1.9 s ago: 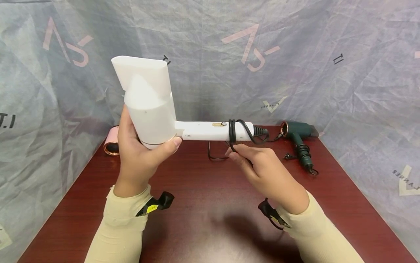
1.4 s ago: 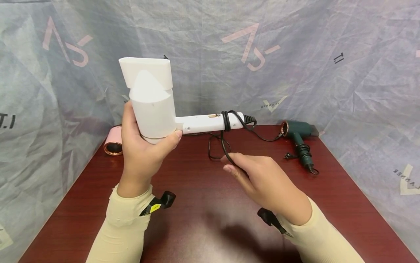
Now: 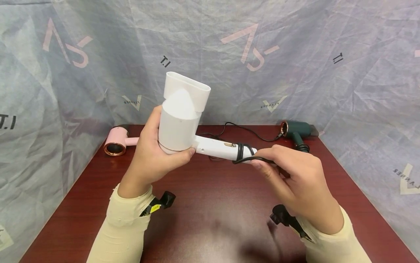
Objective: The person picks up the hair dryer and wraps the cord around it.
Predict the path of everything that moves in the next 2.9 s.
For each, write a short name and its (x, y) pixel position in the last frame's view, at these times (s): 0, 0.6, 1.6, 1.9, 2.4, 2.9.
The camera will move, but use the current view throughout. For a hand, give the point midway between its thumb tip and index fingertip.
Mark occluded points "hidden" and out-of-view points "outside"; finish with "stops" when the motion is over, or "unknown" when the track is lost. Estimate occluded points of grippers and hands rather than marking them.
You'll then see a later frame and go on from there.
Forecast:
white hair dryer with black cord: (186, 133) (189, 142) (171, 133) (163, 127) (153, 117) (144, 112)
left hand: (186, 128) (190, 138) (173, 130) (167, 123) (157, 115) (147, 107)
right hand: (254, 163) (254, 160) (241, 153) (234, 161) (223, 166) (219, 173)

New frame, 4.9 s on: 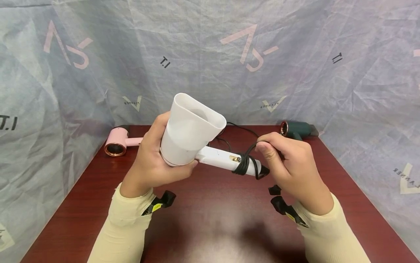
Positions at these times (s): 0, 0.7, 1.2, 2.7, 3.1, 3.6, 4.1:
white hair dryer with black cord: (188, 147) (188, 149) (182, 144) (163, 130) (154, 122) (152, 121) (159, 121)
left hand: (191, 139) (191, 144) (185, 141) (167, 125) (159, 119) (156, 115) (162, 115)
right hand: (258, 149) (247, 154) (242, 156) (225, 165) (221, 168) (224, 176) (227, 181)

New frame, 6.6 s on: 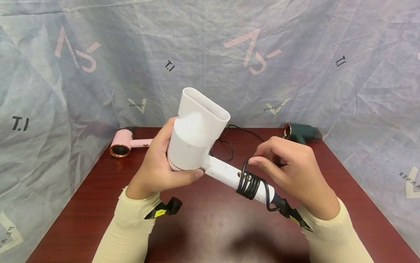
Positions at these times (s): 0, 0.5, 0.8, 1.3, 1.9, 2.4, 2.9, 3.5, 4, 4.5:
white hair dryer with black cord: (198, 153) (191, 145) (187, 139) (185, 132) (184, 129) (188, 129) (195, 132) (203, 139) (215, 153) (203, 142)
left hand: (199, 148) (195, 142) (192, 137) (189, 129) (186, 126) (188, 124) (194, 127) (204, 138) (216, 152) (204, 143)
right hand: (255, 163) (248, 160) (246, 167) (236, 166) (235, 169) (235, 163) (238, 159) (252, 150) (247, 159) (231, 156)

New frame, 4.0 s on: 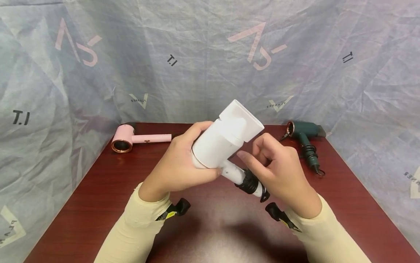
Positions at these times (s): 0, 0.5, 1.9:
white hair dryer with black cord: (218, 150) (206, 138) (202, 132)
left hand: (219, 149) (206, 139) (203, 128)
right hand: (250, 157) (234, 153) (228, 146)

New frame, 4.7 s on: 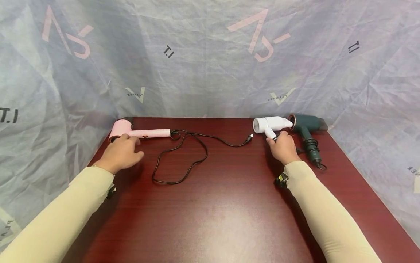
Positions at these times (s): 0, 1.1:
left hand: (139, 148) (119, 134)

